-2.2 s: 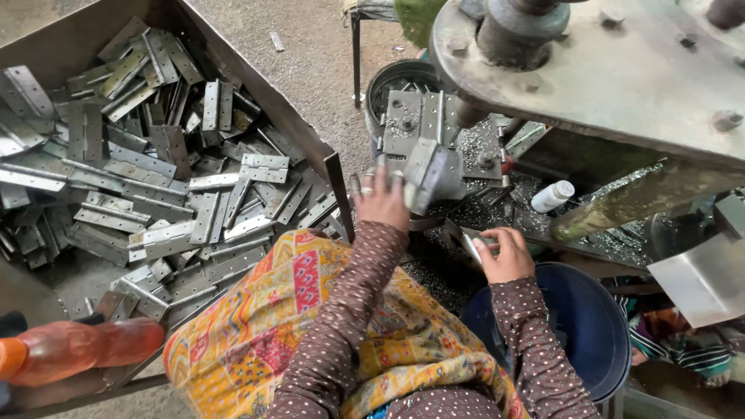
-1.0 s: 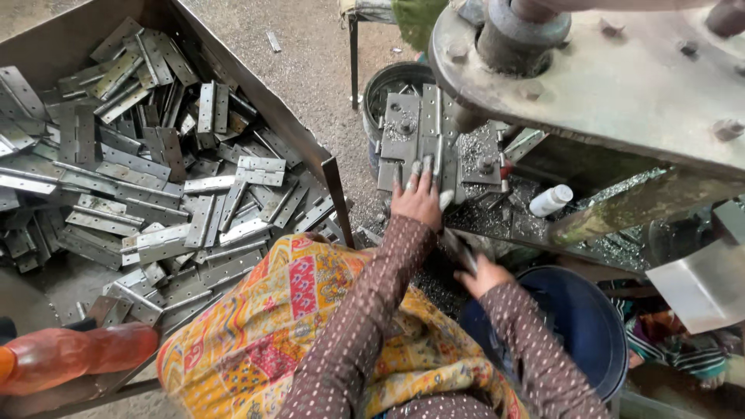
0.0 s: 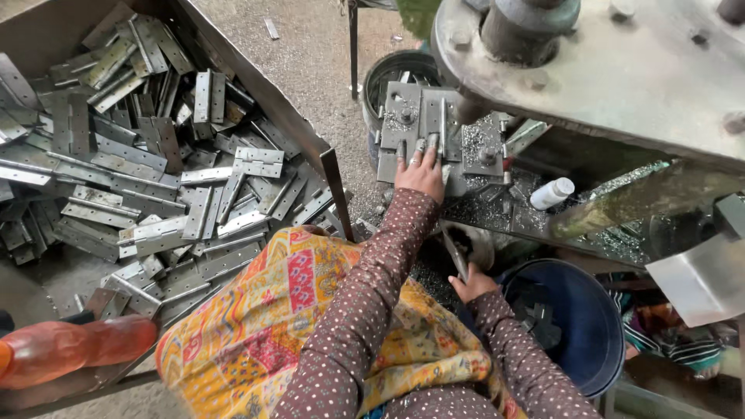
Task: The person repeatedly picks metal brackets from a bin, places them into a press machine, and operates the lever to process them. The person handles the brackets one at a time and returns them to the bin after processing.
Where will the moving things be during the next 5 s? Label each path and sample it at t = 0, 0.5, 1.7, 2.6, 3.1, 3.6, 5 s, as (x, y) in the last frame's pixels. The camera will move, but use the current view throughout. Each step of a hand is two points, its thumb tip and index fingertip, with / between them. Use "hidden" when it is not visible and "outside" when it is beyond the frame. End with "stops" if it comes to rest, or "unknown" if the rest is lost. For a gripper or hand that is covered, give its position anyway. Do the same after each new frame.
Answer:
metal press lever handle: (455, 256) (461, 254) (483, 260) (477, 262) (452, 260) (455, 260) (462, 258)
steel hinge bracket: (442, 126) (440, 110) (457, 200) (441, 172) (442, 160) (439, 145) (439, 118)
left hand: (439, 175)/(438, 161) (430, 155)/(433, 146) (444, 223)/(446, 210) (440, 200)/(430, 184) (437, 198)/(429, 180) (433, 178)/(429, 166) (437, 183)/(437, 162)
right hand: (450, 283)/(469, 276) (452, 281)/(467, 281) (500, 239)/(509, 233) (494, 243)/(501, 238) (448, 277)/(470, 264) (451, 278)/(472, 270) (454, 281)/(474, 276)

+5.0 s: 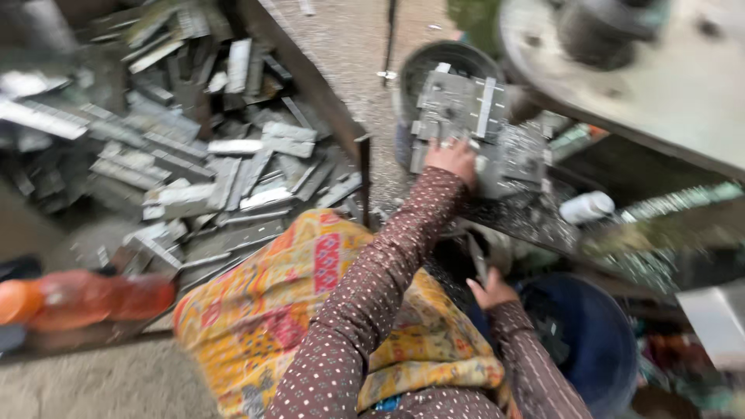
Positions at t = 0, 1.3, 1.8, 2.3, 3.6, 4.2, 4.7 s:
steel hinge bracket: (289, 140) (302, 151) (460, 196) (473, 163) (480, 130) (480, 130) (480, 117)
left hand: (468, 182)/(470, 159) (264, 165)/(256, 147) (450, 226)/(434, 197) (468, 200)/(461, 181) (472, 170)/(470, 157) (472, 171)/(470, 161) (466, 158)/(467, 148)
right hand: (468, 282)/(488, 280) (489, 260)/(500, 250) (479, 274)/(498, 258) (474, 276)/(495, 277) (472, 278)/(494, 281) (467, 282)/(485, 282) (468, 285)/(487, 282)

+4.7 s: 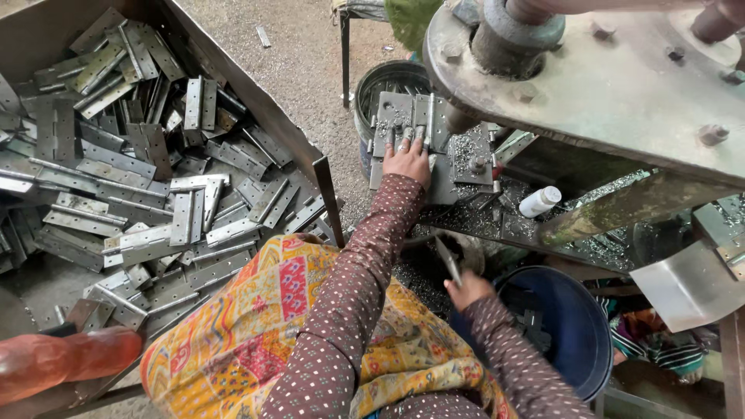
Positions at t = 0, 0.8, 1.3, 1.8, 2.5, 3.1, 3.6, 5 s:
metal press lever handle: (449, 262) (466, 262) (466, 263) (451, 251) (446, 263) (447, 261) (449, 258) (476, 251)
steel hinge bracket: (430, 121) (441, 208) (412, 166) (432, 164) (429, 149) (431, 133) (430, 124) (434, 121)
left hand: (422, 162)/(422, 152) (435, 225)/(437, 213) (418, 192)/(412, 176) (434, 204)/(424, 186) (422, 182)/(420, 165) (428, 179)/(427, 165) (429, 170)/(427, 163) (209, 222)/(180, 204)
right hand: (445, 284)/(463, 277) (482, 242)/(494, 234) (480, 245)/(491, 238) (456, 263)/(475, 249) (442, 279)/(460, 269) (442, 278)/(461, 269) (447, 279)/(467, 272) (487, 247)/(497, 240)

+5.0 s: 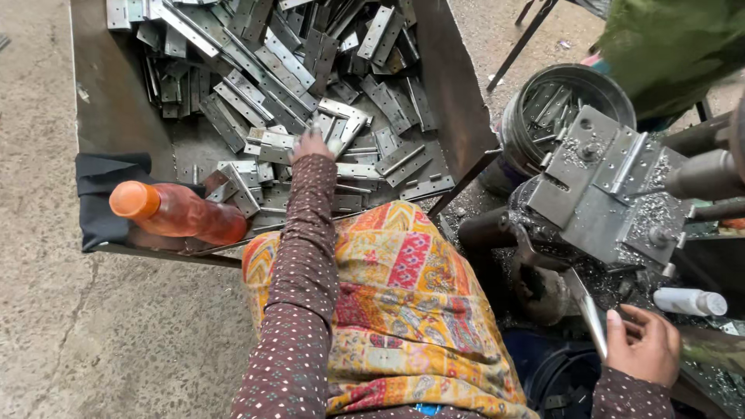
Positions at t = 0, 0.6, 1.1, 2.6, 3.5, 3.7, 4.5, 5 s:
metal press lever handle: (590, 314) (588, 305) (578, 300) (527, 302) (547, 295) (529, 303) (574, 331) (575, 330)
steel hinge bracket: (319, 130) (325, 134) (565, 209) (595, 188) (612, 164) (612, 161) (591, 239) (607, 292)
left hand: (333, 154)/(316, 127) (330, 149)/(326, 141) (528, 233)/(545, 221) (559, 224)/(558, 211) (574, 204)/(574, 194) (570, 202)/(572, 193) (575, 278)/(576, 268) (584, 294)/(580, 282)
right hand: (609, 318)/(623, 316) (605, 304)/(621, 301) (594, 302)/(606, 300) (517, 318)/(540, 317) (530, 318)/(555, 321) (517, 322)/(538, 322) (620, 320)/(636, 319) (626, 324)/(640, 322)

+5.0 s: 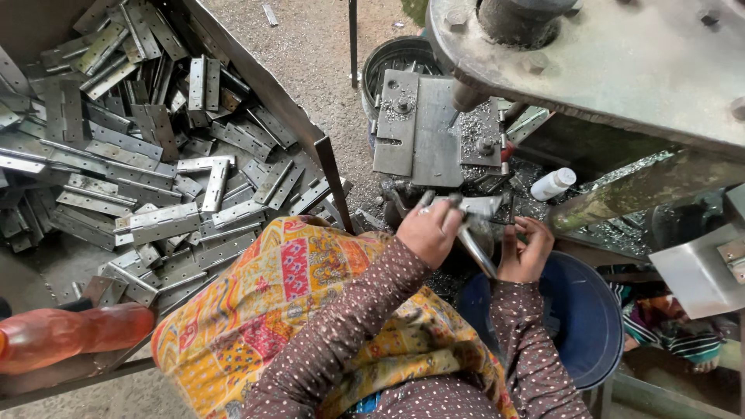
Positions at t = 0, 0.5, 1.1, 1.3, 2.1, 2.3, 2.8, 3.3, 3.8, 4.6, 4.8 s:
metal press lever handle: (476, 251) (476, 246) (455, 250) (454, 250) (467, 226) (458, 247) (463, 244) (476, 229) (474, 228) stops
steel hinge bracket: (471, 208) (427, 155) (439, 145) (440, 146) (443, 116) (443, 113) (444, 101) stops
steel hinge bracket: (279, 182) (279, 182) (279, 182) (279, 182) (279, 182) (279, 182) (279, 182) (279, 182) (290, 168) (284, 171) (288, 147)
left hand: (459, 219)/(453, 211) (445, 180)/(423, 157) (433, 178)/(428, 160) (429, 182)/(427, 166) (435, 170)/(436, 152) (437, 162)/(437, 147) (437, 151)/(435, 142) (353, 130)/(355, 116) (303, 184)/(285, 164) (293, 187)/(265, 172) (296, 174)/(269, 152)
right hand: (508, 226)/(518, 219) (509, 229)/(519, 222) (450, 260)/(475, 247) (444, 273)/(470, 254) (460, 253)/(484, 242) (453, 263)/(474, 257) (458, 265)/(477, 259) (478, 243)/(497, 231) (476, 239)/(492, 227) (471, 239)/(484, 228) (467, 240)/(481, 229)

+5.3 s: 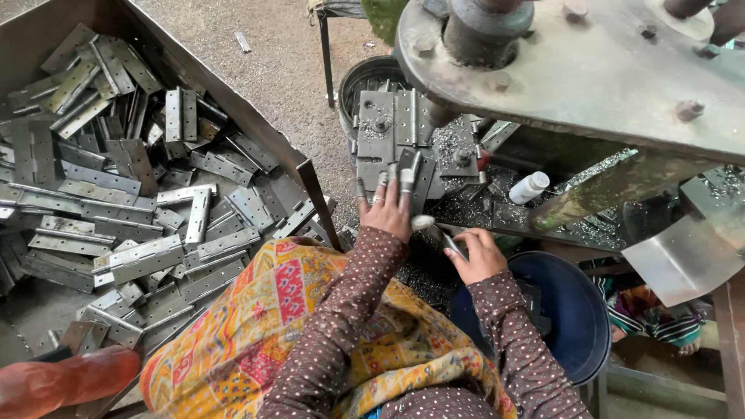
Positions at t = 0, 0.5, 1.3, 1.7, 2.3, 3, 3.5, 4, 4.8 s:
metal press lever handle: (452, 244) (449, 244) (455, 249) (442, 250) (441, 254) (447, 246) (444, 257) (464, 265) (457, 260)
steel hinge bracket: (413, 118) (413, 118) (414, 112) (415, 96) hidden hidden hidden hidden hidden
steel hinge bracket: (413, 178) (419, 167) (420, 167) (418, 154) (414, 146) (414, 130) (412, 127) (433, 206) (416, 168)
left hand: (430, 212)/(410, 170) (430, 194)/(430, 176) (417, 206)/(413, 190) (421, 204)/(407, 184) (407, 196)/(404, 184) (415, 179)/(414, 160) (416, 176)/(408, 163) (423, 221)/(423, 213) (416, 203)/(411, 191)
right hand: (449, 251)/(460, 239) (458, 244)/(470, 230) (465, 244)/(476, 235) (438, 275)/(458, 257) (437, 281)/(457, 267) (443, 272)/(466, 258) (439, 277)/(462, 271) (485, 238)/(492, 239) (468, 249)/(476, 248)

